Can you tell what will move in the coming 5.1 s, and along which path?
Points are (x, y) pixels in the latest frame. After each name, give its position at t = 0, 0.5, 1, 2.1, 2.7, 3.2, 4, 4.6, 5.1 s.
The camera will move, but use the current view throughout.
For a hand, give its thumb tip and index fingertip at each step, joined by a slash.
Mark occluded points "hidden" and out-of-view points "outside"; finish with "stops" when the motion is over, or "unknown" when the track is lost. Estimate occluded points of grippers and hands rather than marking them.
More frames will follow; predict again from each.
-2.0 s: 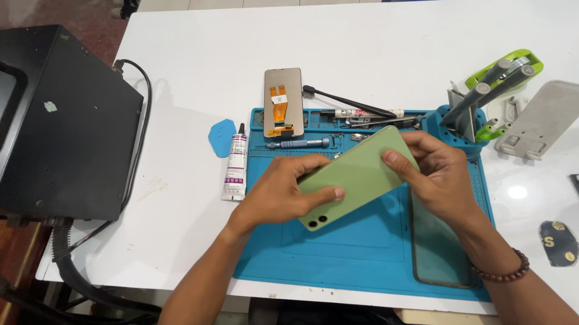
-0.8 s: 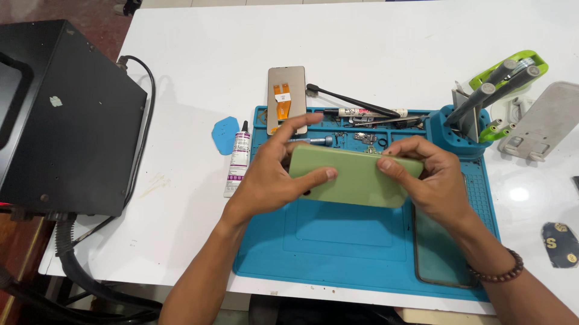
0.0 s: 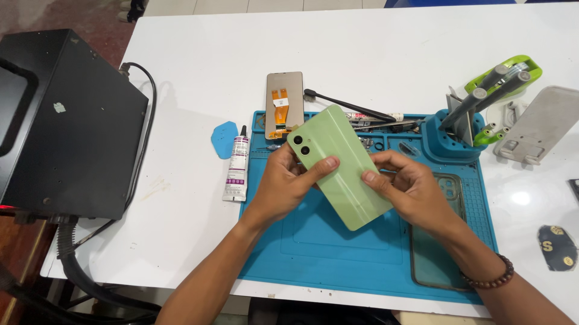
light green smartphone: (344, 168) (345, 163) (350, 183) (342, 196) (347, 191) (351, 183) (330, 188) (326, 173) (329, 176)
left hand: (332, 163)/(330, 139) (350, 179)/(344, 150) (353, 192)/(351, 147) (345, 209)/(350, 183) (330, 184)/(335, 176) (342, 177)/(337, 172) (313, 168)/(318, 164) (343, 169)/(329, 148) (347, 183)/(339, 153)
right hand: (367, 177)/(358, 167) (368, 174)/(359, 162) (358, 180)/(388, 131) (365, 175)/(358, 152) (363, 182)/(365, 161) (359, 177)/(364, 161) (365, 190)/(353, 185) (361, 183)/(353, 187) (362, 190)/(351, 174)

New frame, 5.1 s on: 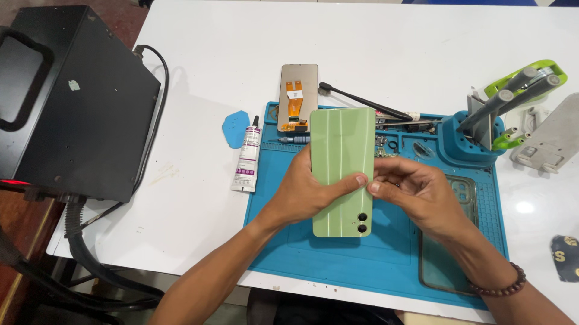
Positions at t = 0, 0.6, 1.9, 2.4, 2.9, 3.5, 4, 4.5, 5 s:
light green smartphone: (342, 172) (345, 182) (343, 193) (340, 192) (343, 194) (340, 194) stops
left hand: (362, 181)/(354, 149) (365, 185)/(363, 158) (362, 198)/(362, 166) (357, 197)/(367, 170) (367, 199)/(372, 170) (365, 202)/(369, 172) (362, 206)/(368, 169) (360, 207)/(365, 161) (361, 207)/(364, 161)
right hand: (375, 188)/(364, 171) (384, 162)/(367, 180) (385, 186)/(382, 139) (384, 182)/(382, 138) (386, 178)/(389, 148) (383, 183)/(386, 152) (377, 187)/(383, 149) (383, 175)/(382, 148) (379, 180)/(382, 149)

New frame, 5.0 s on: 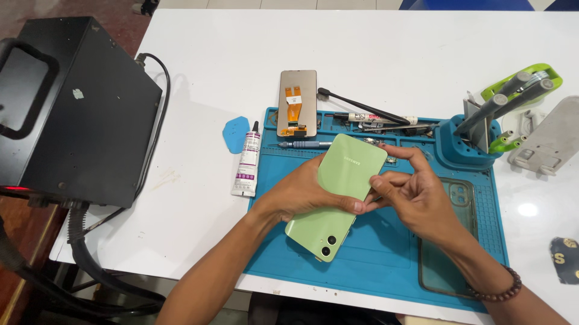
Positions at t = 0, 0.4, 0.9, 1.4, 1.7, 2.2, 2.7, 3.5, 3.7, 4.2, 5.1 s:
right hand: (378, 183)/(381, 152) (380, 180)/(381, 152) (383, 175)/(382, 153) (393, 161)/(386, 157) (379, 188)/(385, 161) (378, 182)/(382, 154) (387, 171)/(386, 159) (386, 176)/(386, 159) (395, 161)/(386, 163) (382, 178)/(380, 154) (388, 166)/(369, 171)

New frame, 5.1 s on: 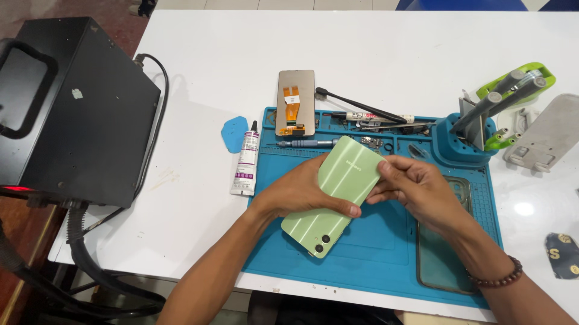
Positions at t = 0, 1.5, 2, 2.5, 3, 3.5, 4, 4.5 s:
light green smartphone: (334, 196) (338, 194) (362, 163) (350, 156) (352, 154) (351, 153) (357, 180) (338, 191)
left hand: (358, 216)/(356, 166) (358, 184)/(344, 149) (347, 190)/(345, 152) (325, 175)/(321, 140) (305, 128)/(315, 119) (318, 151)/(310, 118) (321, 155)/(330, 130) (352, 180)/(343, 147)
right hand: (385, 164)/(366, 169) (378, 181)/(367, 159) (398, 159)/(397, 144) (390, 164)/(387, 148) (394, 166)/(379, 167) (379, 176)/(370, 172) (382, 177)/(366, 180) (366, 198)/(363, 175)

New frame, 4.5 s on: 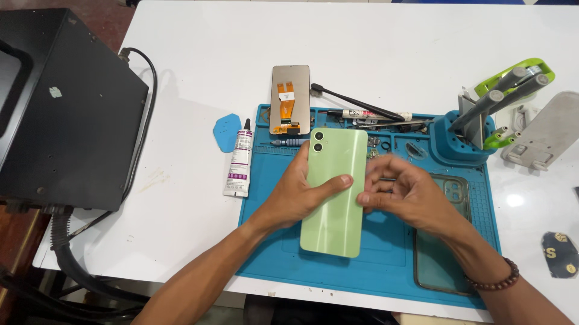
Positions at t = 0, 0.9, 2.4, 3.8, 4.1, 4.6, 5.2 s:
light green smartphone: (335, 191) (328, 200) (359, 181) (357, 180) (360, 179) stops
left hand: (349, 181)/(339, 145) (347, 198)/(340, 151) (332, 170)/(343, 172) (331, 169)/(332, 182) (326, 171)/(335, 180) (328, 167)/(339, 171) (322, 175)/(319, 169)
right hand: (364, 198)/(360, 174) (365, 193)/(361, 149) (375, 178)/(374, 157) (372, 182)/(375, 160) (375, 180)/(376, 157) stops

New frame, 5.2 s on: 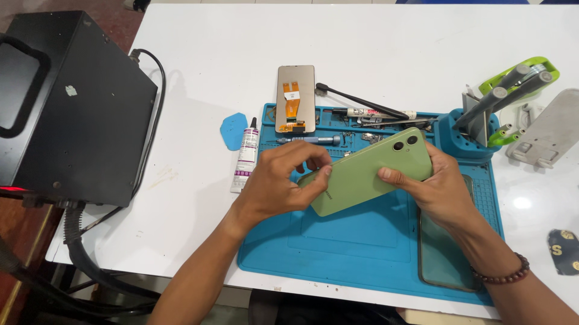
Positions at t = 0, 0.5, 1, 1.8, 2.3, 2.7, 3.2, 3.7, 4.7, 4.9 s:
light green smartphone: (367, 172) (368, 177) (372, 167) (360, 169) (350, 179) (345, 164) (349, 191) (347, 198) (340, 193) (340, 195)
left hand: (327, 172)/(325, 166) (315, 173)/(309, 171) (342, 173)/(347, 163) (333, 171)/(340, 130) (333, 167)/(340, 155) (346, 170)/(350, 154) (361, 197)/(351, 149) (367, 215)/(356, 157) (356, 219)/(351, 153) (357, 219)/(353, 155)
right hand: (383, 174)/(384, 152) (382, 178)/(383, 159) (394, 166)/(395, 147) (392, 163)/(393, 157) (377, 181)/(366, 173) (373, 184)/(366, 169) (380, 185)/(388, 135) (401, 162)/(396, 157) (402, 165)/(383, 165) (398, 170)/(386, 168)

